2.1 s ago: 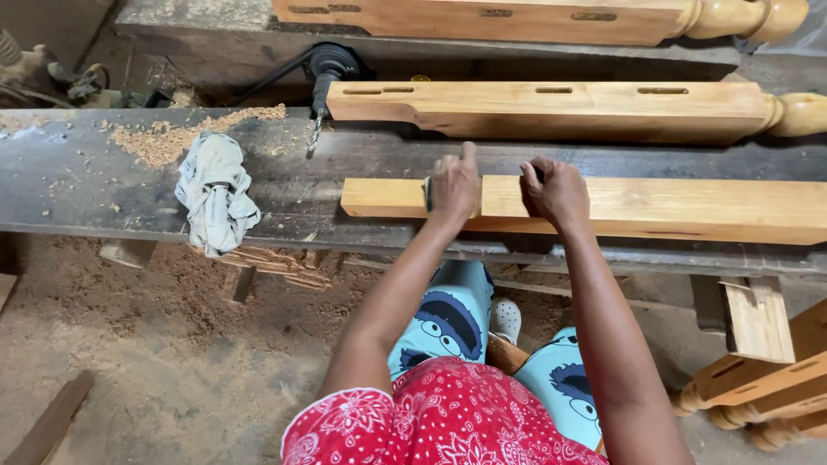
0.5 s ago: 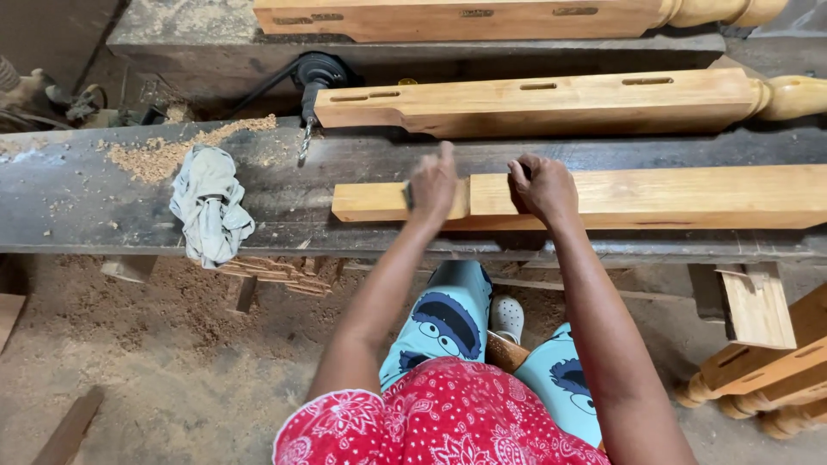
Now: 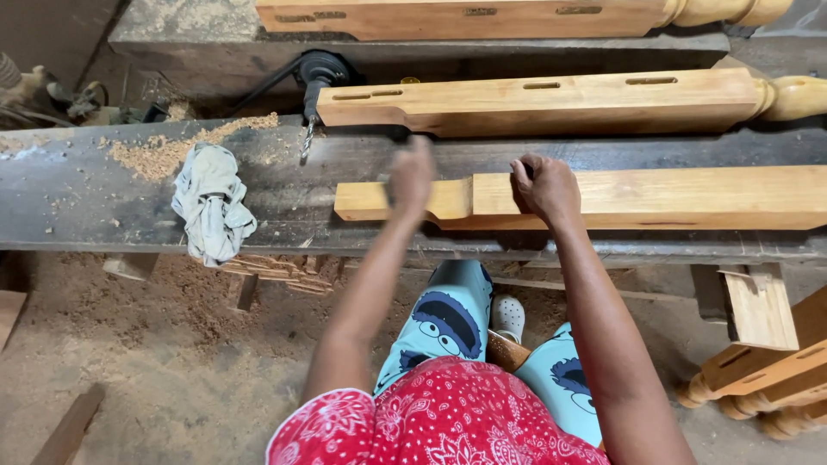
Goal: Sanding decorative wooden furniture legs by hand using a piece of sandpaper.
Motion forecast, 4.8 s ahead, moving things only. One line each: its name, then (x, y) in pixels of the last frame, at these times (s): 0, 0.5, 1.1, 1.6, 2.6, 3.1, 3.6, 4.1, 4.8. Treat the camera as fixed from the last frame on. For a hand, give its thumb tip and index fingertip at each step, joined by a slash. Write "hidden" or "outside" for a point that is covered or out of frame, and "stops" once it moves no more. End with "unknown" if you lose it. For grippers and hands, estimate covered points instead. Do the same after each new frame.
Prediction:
small folded piece of sandpaper: (393, 191) (339, 188) (410, 187) (414, 187) (424, 186) (323, 198) (416, 183) (389, 188) (354, 194)
left hand: (416, 138)/(425, 174) (366, 141)/(374, 169) (441, 154)/(445, 162) (393, 141)/(403, 149) (461, 150)/(465, 150) (358, 154)/(363, 152) (451, 152)/(457, 151) (404, 158)/(413, 156) (347, 149)/(353, 148)
right hand: (513, 161)/(517, 172) (516, 163)/(520, 178) (519, 166)/(525, 181) (521, 163)/(529, 188) (520, 168)/(525, 182) (521, 167)/(527, 188) (521, 168)/(528, 189) (526, 167)/(533, 186) (524, 169)/(529, 182)

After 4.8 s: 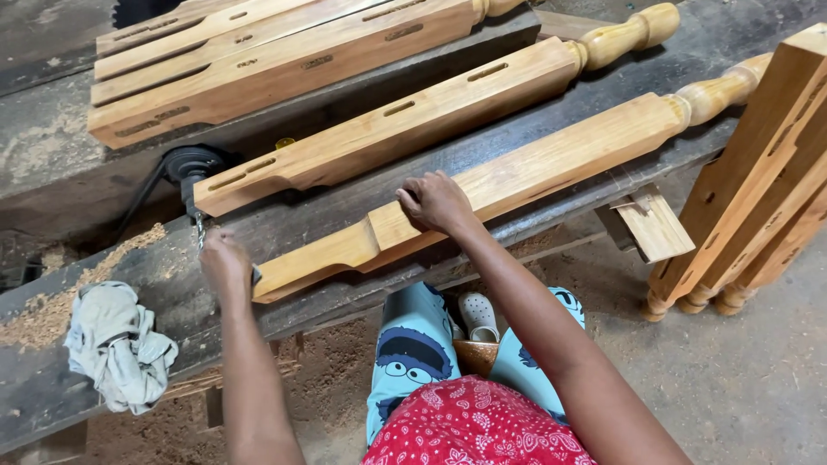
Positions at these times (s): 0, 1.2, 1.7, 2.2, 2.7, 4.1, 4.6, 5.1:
small folded piece of sandpaper: (253, 275) (292, 275) (243, 304) (308, 277) (336, 264) (353, 230) stops
left hand: (226, 236)/(233, 232) (300, 296)/(287, 261) (239, 321)/(231, 307) (295, 296)/(301, 262) (347, 267)/(342, 252) (367, 237)/(359, 220) (371, 231)/(366, 213) (364, 230)/(359, 215)

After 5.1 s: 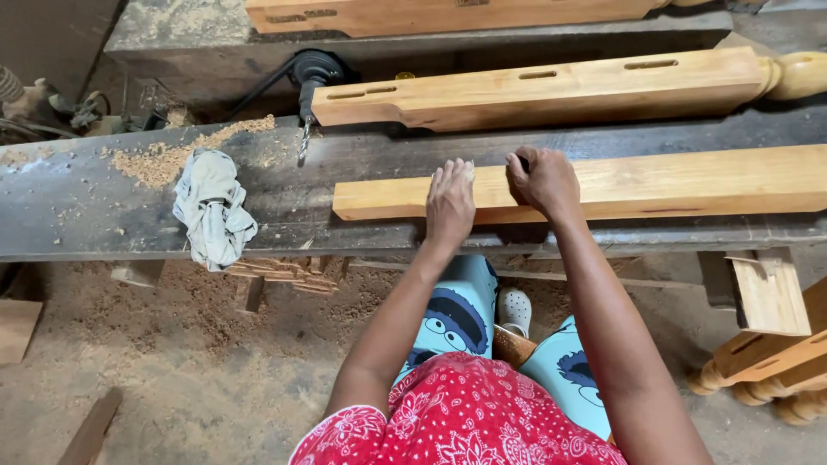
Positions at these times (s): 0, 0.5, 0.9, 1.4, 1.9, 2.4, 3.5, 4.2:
small folded piece of sandpaper: (459, 176) (456, 178) (460, 182) (460, 198) (466, 182) (487, 172) (486, 169) (484, 209)
left hand: (467, 183)/(467, 166) (465, 185)/(464, 170) (467, 190)/(469, 172) (458, 209)/(461, 191) (465, 188)/(462, 164) (486, 189)/(477, 164) (482, 184)/(476, 161) (475, 218)/(473, 191)

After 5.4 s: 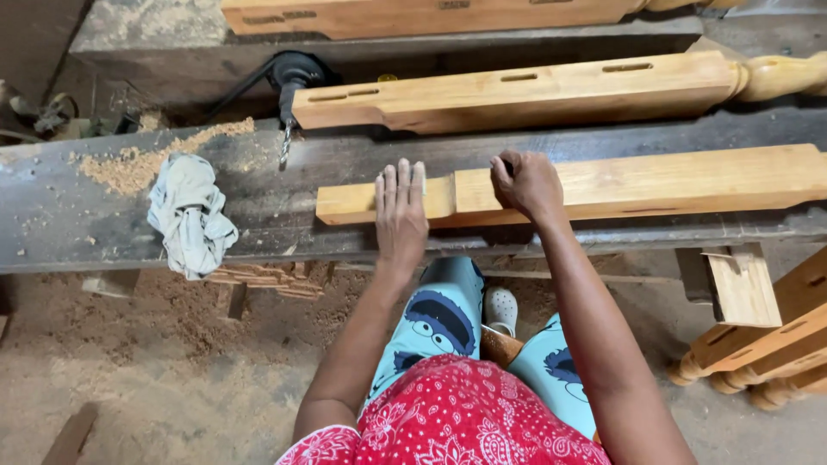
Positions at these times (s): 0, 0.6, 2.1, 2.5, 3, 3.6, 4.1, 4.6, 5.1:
small folded piece of sandpaper: (403, 189) (419, 196) (438, 184) (438, 184) (442, 185) (443, 185) (436, 192) (390, 207) (388, 219)
left hand: (409, 200)/(418, 166) (450, 204)/(443, 185) (453, 191)/(447, 174) (453, 187)/(447, 172) (458, 187)/(452, 171) (458, 188)/(450, 172) (456, 188)/(448, 171) (414, 213)/(409, 195) (407, 221)/(402, 202)

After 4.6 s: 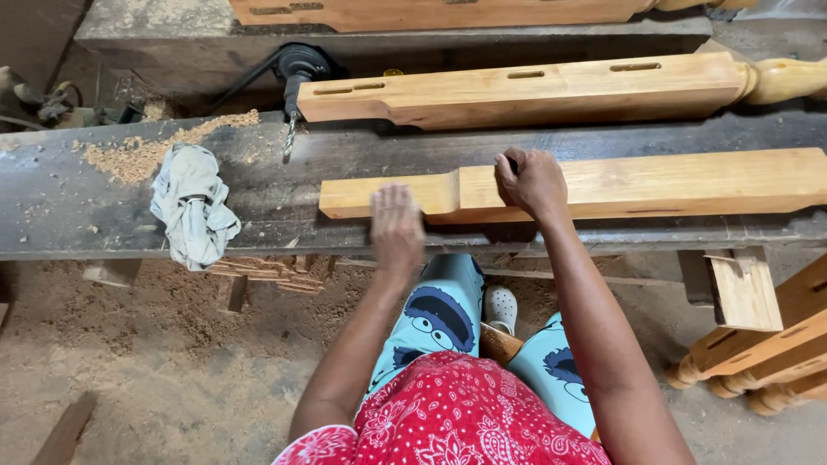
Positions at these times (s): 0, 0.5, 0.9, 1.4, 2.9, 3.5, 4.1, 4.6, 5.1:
small folded piece of sandpaper: (394, 203) (392, 215) (430, 218) (428, 218) (346, 198) (421, 203) (437, 201) (450, 192) (452, 188)
left hand: (417, 210)/(413, 191) (411, 217)/(406, 198) (441, 222)/(437, 204) (454, 220)/(446, 202) (370, 203)/(366, 183) (432, 211)/(437, 191) (459, 207)/(455, 188) (467, 200)/(461, 179) (468, 195)/(462, 174)

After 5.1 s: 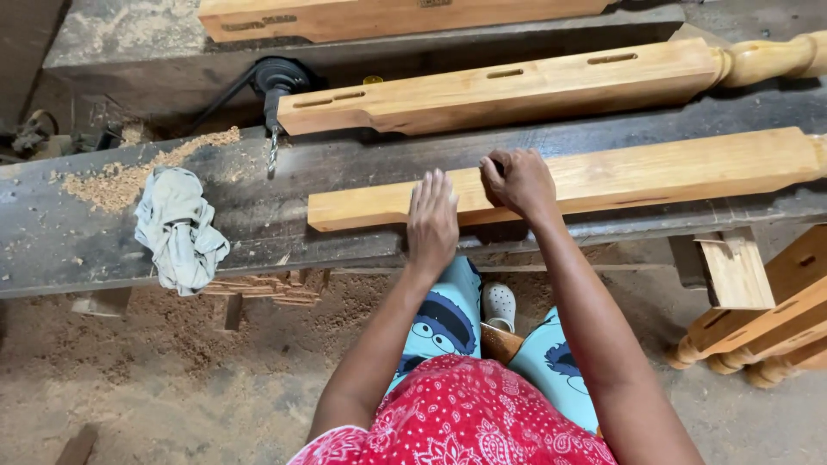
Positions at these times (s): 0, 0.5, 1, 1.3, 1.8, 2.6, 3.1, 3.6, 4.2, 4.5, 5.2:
small folded piece of sandpaper: (435, 192) (430, 191) (350, 205) (423, 198) (366, 200) (416, 216) (306, 217) (407, 228) (352, 174) (365, 196) (368, 200)
left hand: (451, 198)/(445, 178) (444, 196)/(438, 176) (365, 203)/(358, 184) (432, 204)/(426, 187) (379, 203)/(378, 190) (421, 221)/(417, 204) (340, 212)/(326, 195) (411, 232)/(417, 217) (353, 187)/(347, 169) (380, 205)/(377, 187) (379, 207)/(377, 187)
right hand: (482, 158)/(491, 172) (482, 159)/(490, 173) (480, 161)/(488, 172) (478, 164)/(485, 173) (483, 163)/(486, 173) (481, 163)/(488, 173) (483, 162)/(487, 174) (474, 182)/(473, 162) (400, 225)/(423, 176) (423, 235)/(438, 182) (482, 189)/(498, 154)

